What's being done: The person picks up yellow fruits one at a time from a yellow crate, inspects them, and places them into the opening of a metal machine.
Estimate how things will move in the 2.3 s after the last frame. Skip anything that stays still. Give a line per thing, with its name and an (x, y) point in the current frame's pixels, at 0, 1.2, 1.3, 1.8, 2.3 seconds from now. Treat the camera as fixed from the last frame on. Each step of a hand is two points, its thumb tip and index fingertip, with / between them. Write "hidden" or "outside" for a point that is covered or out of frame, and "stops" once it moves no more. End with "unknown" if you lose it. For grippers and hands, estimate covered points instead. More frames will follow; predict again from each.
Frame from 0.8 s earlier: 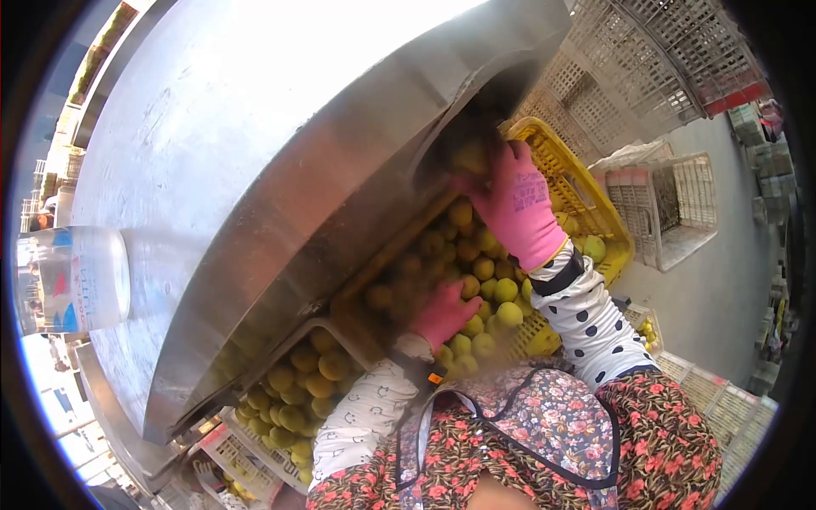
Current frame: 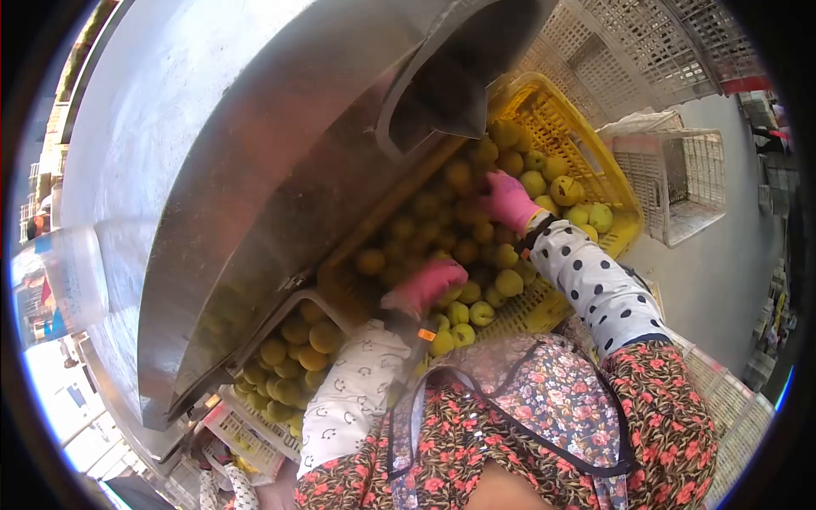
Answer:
yellow fruit: hidden (482, 199) (472, 170) hidden hidden
yellow fruit: hidden (459, 261) (465, 249) (450, 197) (447, 191)
left hand: (455, 283)/(464, 275) (466, 225)/(478, 188) (490, 232)/(482, 182) (474, 207)/(449, 175) (476, 224)/(461, 190)
right hand: (476, 198)/(483, 185) (472, 237)/(482, 150) (462, 207)/(468, 126) (416, 71)/(456, 34) (443, 222)/(455, 149)

